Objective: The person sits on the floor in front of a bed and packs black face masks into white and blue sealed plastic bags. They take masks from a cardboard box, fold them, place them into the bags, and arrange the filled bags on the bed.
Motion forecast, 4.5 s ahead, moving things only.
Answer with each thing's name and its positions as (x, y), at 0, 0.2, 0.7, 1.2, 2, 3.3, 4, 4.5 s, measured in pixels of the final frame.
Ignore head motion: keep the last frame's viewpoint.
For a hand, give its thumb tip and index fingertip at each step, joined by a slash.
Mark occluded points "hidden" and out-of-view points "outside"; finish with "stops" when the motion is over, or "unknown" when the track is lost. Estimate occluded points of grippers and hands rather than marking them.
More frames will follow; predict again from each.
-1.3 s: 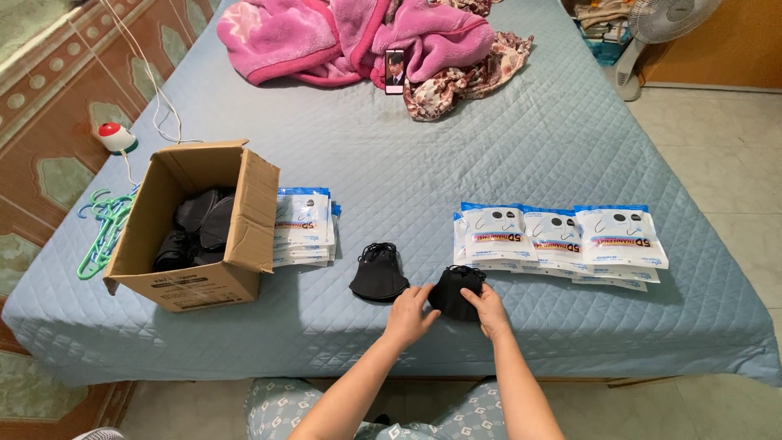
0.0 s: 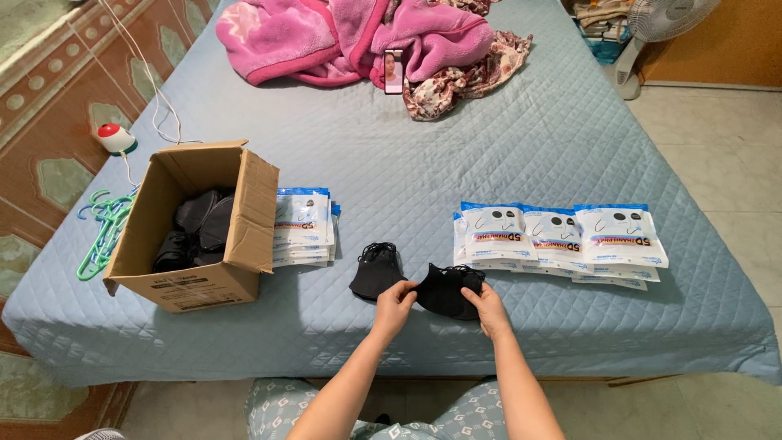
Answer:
black face mask: (442, 288) (431, 282) (380, 266) (375, 271) stops
black face mask: hidden hidden (454, 296) (454, 296) (454, 296) (454, 296) (452, 290) (432, 282)
left hand: (413, 295)/(417, 286) (403, 286)/(407, 279) (355, 276)/(357, 270) (348, 278)/(348, 277) (349, 285)/(347, 282) (432, 304)/(421, 283) (430, 305)/(429, 301) (401, 286)/(403, 282)

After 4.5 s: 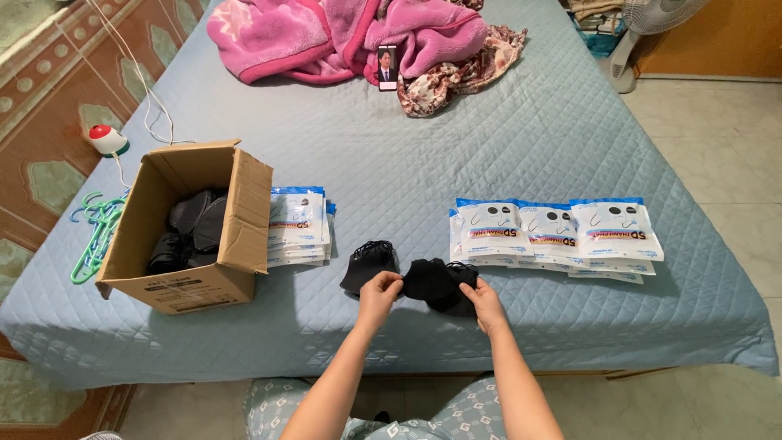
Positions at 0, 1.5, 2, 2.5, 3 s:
black face mask: (430, 280) (371, 274) stops
left hand: (399, 285)/(401, 281) (368, 295)/(343, 264) (374, 299)/(354, 264) (373, 300)/(352, 265) (374, 296)/(345, 261)

